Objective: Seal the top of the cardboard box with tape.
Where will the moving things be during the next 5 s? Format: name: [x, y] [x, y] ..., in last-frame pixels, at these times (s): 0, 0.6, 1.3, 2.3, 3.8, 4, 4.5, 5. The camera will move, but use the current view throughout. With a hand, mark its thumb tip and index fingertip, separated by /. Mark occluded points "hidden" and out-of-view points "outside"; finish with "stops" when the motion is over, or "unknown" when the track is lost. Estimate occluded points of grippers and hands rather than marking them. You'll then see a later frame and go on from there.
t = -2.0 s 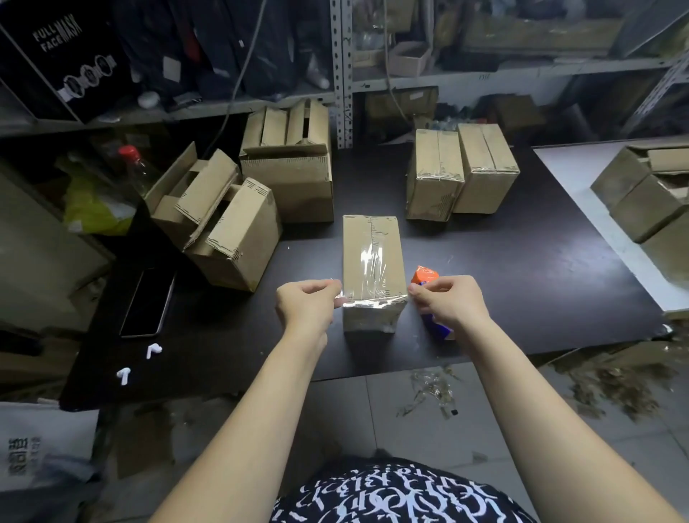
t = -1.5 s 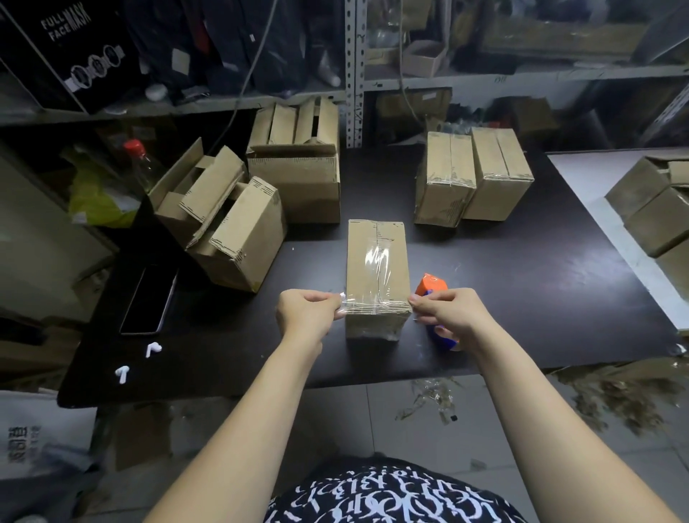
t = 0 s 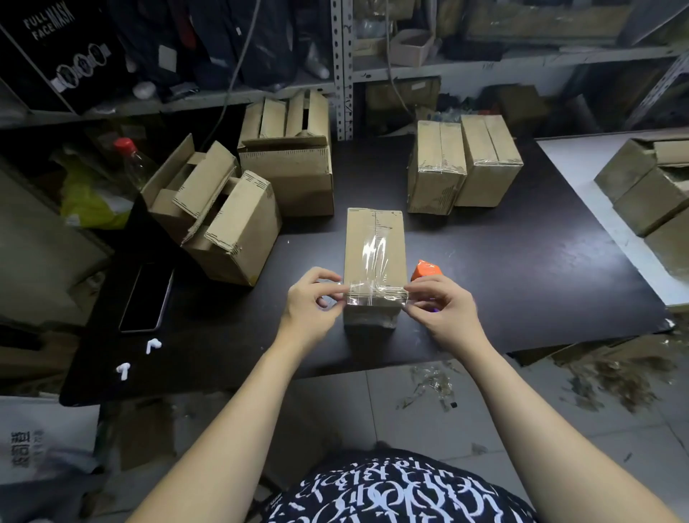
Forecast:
small cardboard box: [375, 265] [375, 265] [372, 264] [369, 259] [364, 258] [359, 263] stops
orange and blue tape dispenser: [430, 279] [430, 279] [430, 279] [430, 279] [447, 262] [448, 237] [431, 246] [416, 252]
left hand: [343, 300]/[349, 288] [349, 301]/[352, 293] [348, 302]/[345, 304] [331, 228]/[317, 212] [369, 237]/[356, 220] [393, 205]/[392, 186] [394, 212]/[397, 216] [378, 193]/[382, 195]
right hand: [406, 307]/[406, 293] [405, 301]/[406, 295] [400, 297]/[402, 292] [392, 293]/[401, 275] [435, 288]/[450, 287] [425, 265]/[437, 264] [408, 282]/[427, 265] [407, 282]/[422, 269]

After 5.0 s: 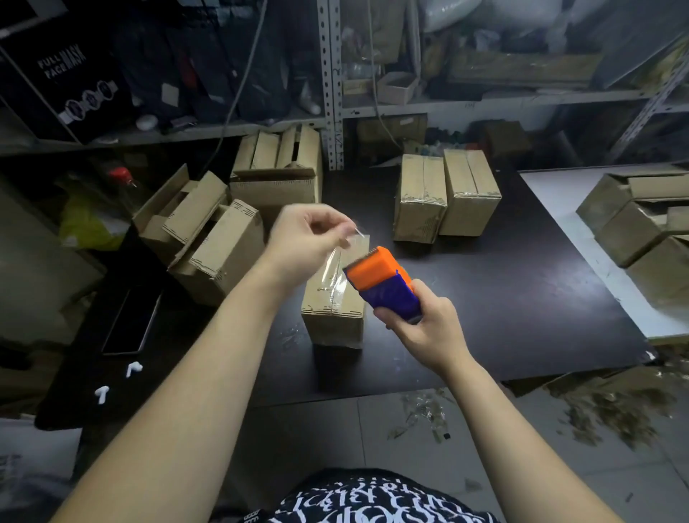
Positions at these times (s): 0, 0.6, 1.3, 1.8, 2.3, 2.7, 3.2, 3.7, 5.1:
orange and blue tape dispenser: [383, 284] [403, 308] [423, 308] [426, 320] stops
strip of clear tape: [356, 239] [342, 213] [358, 245] [336, 276] [331, 290] [333, 312] [332, 311] [336, 315] [337, 319]
left hand: [348, 227]/[352, 228] [325, 190]/[330, 191] [354, 229]/[354, 232] [339, 246]/[338, 252] [309, 256]/[307, 263] [296, 282]/[296, 286] [293, 295]/[295, 302] [300, 304]/[304, 317] [308, 324]/[311, 313]
right hand: [377, 312]/[394, 299] [393, 330]/[409, 320] [418, 323]/[435, 329] [358, 302]/[331, 286] [353, 310]/[347, 318] [365, 318]/[367, 323] [368, 300]/[371, 312] [366, 308]/[367, 314] [365, 322]/[361, 316]

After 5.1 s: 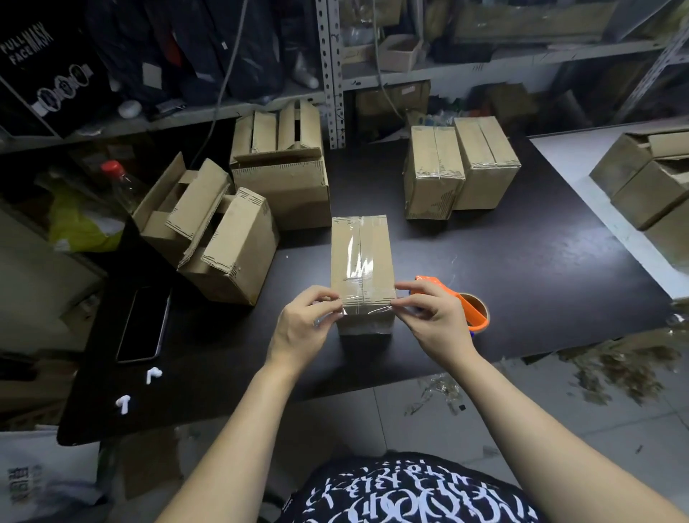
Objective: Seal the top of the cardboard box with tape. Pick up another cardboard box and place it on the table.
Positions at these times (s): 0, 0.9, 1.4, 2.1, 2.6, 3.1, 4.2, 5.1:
small cardboard box: [363, 273] [363, 273] [363, 273] [364, 268] [376, 208] [390, 163] [389, 171] [389, 171]
small cardboard box: [231, 246] [231, 246] [231, 246] [231, 246] [231, 246] [231, 246] [249, 250] [354, 289]
left hand: [335, 315]/[338, 303] [335, 309]/[340, 303] [353, 304]/[335, 311] [337, 312]/[334, 285] [355, 230]/[352, 227] [372, 180]/[368, 178] [217, 264]/[208, 252] [322, 283]/[313, 264]
right hand: [395, 309]/[392, 303] [402, 309]/[398, 300] [397, 308]/[399, 304] [404, 304]/[401, 286] [398, 222]/[402, 218] [408, 167]/[411, 163] [271, 216]/[282, 203] [434, 281]/[436, 283]

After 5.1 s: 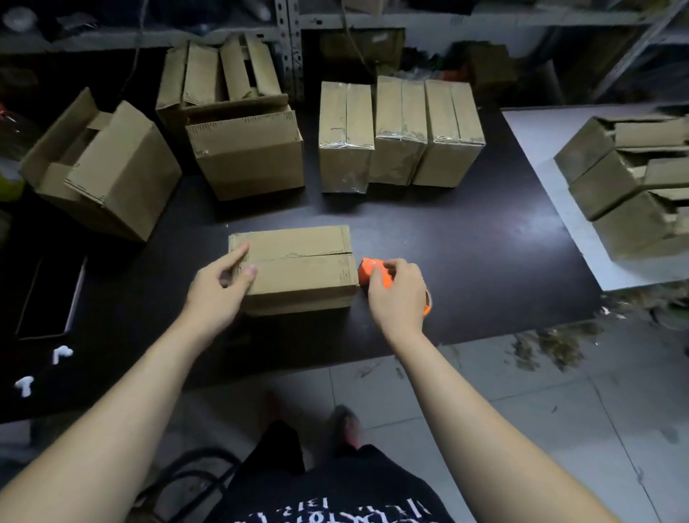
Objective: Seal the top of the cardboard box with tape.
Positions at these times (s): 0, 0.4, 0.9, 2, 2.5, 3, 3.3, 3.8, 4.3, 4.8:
small cardboard box: [295, 270] [299, 270] [297, 269] [272, 284] [272, 284] [272, 284] [272, 284] [285, 274] stops
orange and blue tape dispenser: [392, 284] [390, 287] [373, 220] [308, 241] [313, 240] [331, 240] [329, 231] [326, 228] [304, 237] [300, 242]
left hand: [254, 266]/[247, 242] [258, 267]/[249, 241] [255, 260]/[241, 235] [263, 204]/[265, 201] [263, 191]/[270, 186] [199, 182]/[198, 181] [230, 231]/[221, 212] [253, 270]/[222, 219] [213, 255]/[211, 247] [211, 258]/[220, 262]
right hand: [378, 268]/[381, 269] [375, 300]/[390, 302] [362, 238]/[387, 237] [295, 268]/[325, 236] [306, 275]/[336, 242] [327, 276]/[354, 243] [323, 268]/[344, 216] [327, 254]/[336, 211] [287, 246]/[310, 220] [283, 250]/[308, 218]

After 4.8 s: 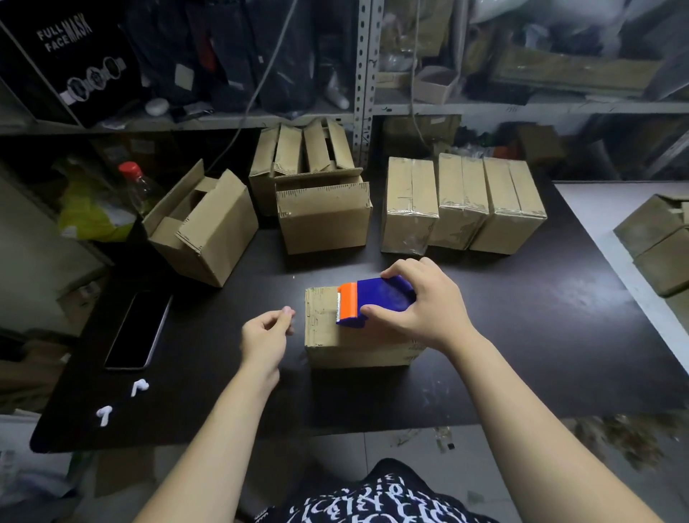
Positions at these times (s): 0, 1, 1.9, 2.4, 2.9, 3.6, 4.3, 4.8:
small cardboard box: [361, 331] [375, 326] [389, 323] [388, 323] [389, 323] [389, 324] [387, 323] [377, 319]
orange and blue tape dispenser: [375, 301] [392, 296] [459, 324] [459, 335] [491, 370] [476, 372] [470, 379] [472, 373]
left hand: [287, 308]/[295, 312] [334, 306]/[342, 280] [344, 299]/[354, 277] [372, 289]/[353, 271] [369, 289]/[339, 270] [370, 289]/[344, 272] [369, 290]/[341, 274] [358, 293]/[327, 283]
right hand: [364, 308]/[385, 279] [393, 312]/[392, 274] [463, 342]/[460, 304] [462, 356]/[462, 317] [489, 395]/[498, 354] [470, 396]/[480, 359] [464, 369]/[480, 394] [467, 351]/[481, 378]

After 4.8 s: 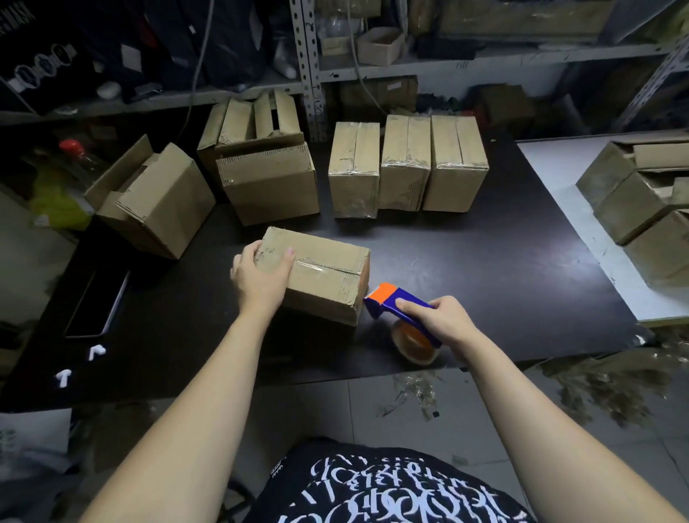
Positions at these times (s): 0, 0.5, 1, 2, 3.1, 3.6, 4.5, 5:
small cardboard box: [313, 274] [320, 273] [293, 267] stops
orange and blue tape dispenser: [404, 319] [404, 285] [335, 282] [289, 271] [358, 285] [350, 259] [386, 271] [353, 295]
strip of clear tape: hidden hidden hidden hidden [297, 218] [276, 202] [245, 174] [244, 236]
left hand: [289, 248]/[263, 242] [288, 273]/[274, 264] [282, 242]/[272, 239] [265, 234]/[274, 225] [276, 204]/[276, 199] [254, 187]/[252, 188] [238, 152]/[237, 156] [235, 200]/[235, 198]
right hand: [398, 298]/[414, 324] [398, 297]/[408, 312] [331, 303]/[354, 296] [283, 297]/[314, 288] [354, 283]/[361, 307] [343, 270]/[361, 289] [379, 279]/[395, 301] [303, 261]/[299, 209]

